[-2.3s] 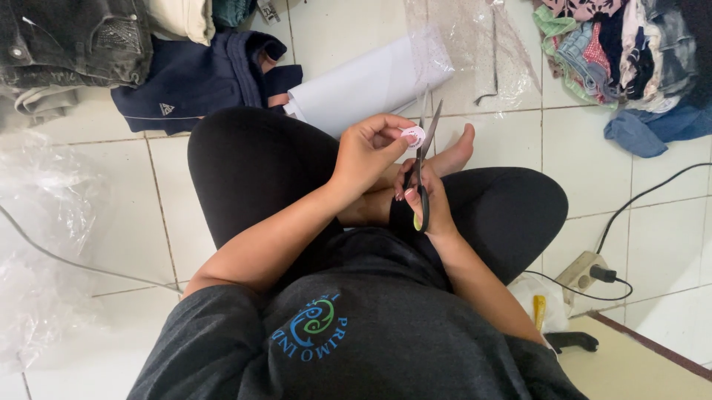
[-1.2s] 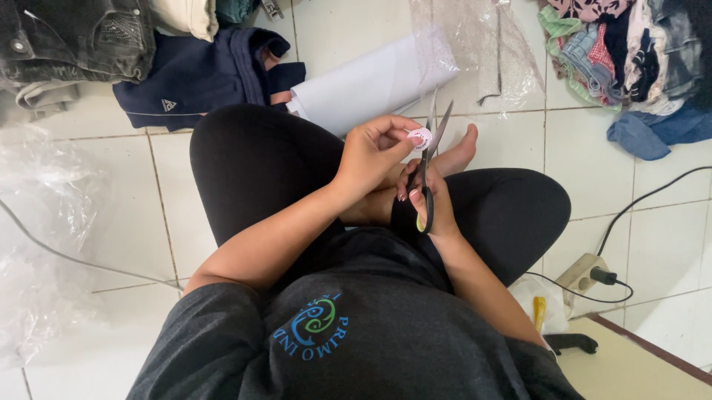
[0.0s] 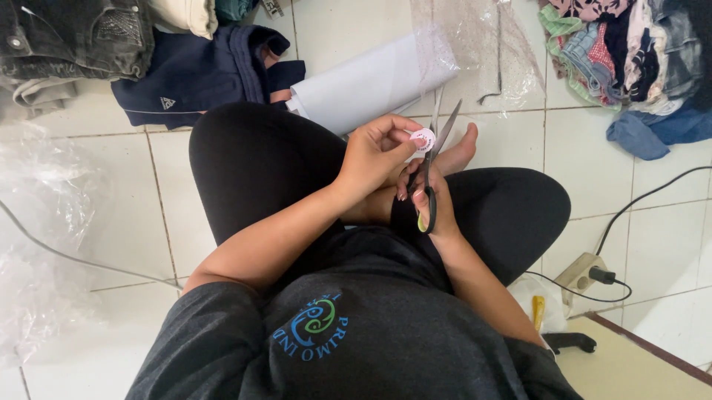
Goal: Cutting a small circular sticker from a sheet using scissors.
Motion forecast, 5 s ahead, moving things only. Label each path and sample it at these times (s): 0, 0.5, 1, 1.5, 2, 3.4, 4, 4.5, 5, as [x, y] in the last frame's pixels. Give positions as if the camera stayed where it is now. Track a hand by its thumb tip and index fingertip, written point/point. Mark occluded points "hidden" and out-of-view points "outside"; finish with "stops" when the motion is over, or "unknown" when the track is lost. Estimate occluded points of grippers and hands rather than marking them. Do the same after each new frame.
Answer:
left hand: [421, 144]/[421, 127] [419, 144]/[421, 127] [419, 143]/[420, 126] [421, 143]/[420, 127] [423, 143]/[422, 129] [417, 139]/[419, 125] [414, 140]/[417, 126] [412, 141]/[418, 128] [406, 141]/[414, 127]

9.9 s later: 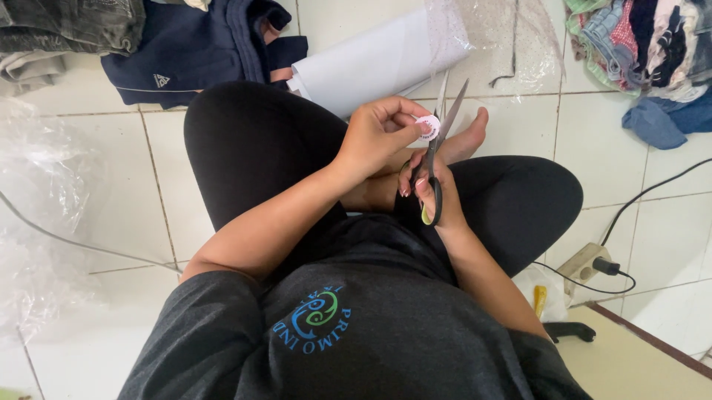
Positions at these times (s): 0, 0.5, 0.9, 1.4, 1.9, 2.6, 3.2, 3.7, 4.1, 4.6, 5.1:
left hand: [424, 129]/[430, 114] [426, 130]/[430, 115] [423, 130]/[427, 117] [412, 117]/[422, 102] [417, 126]/[419, 91] [419, 121]/[424, 109] stops

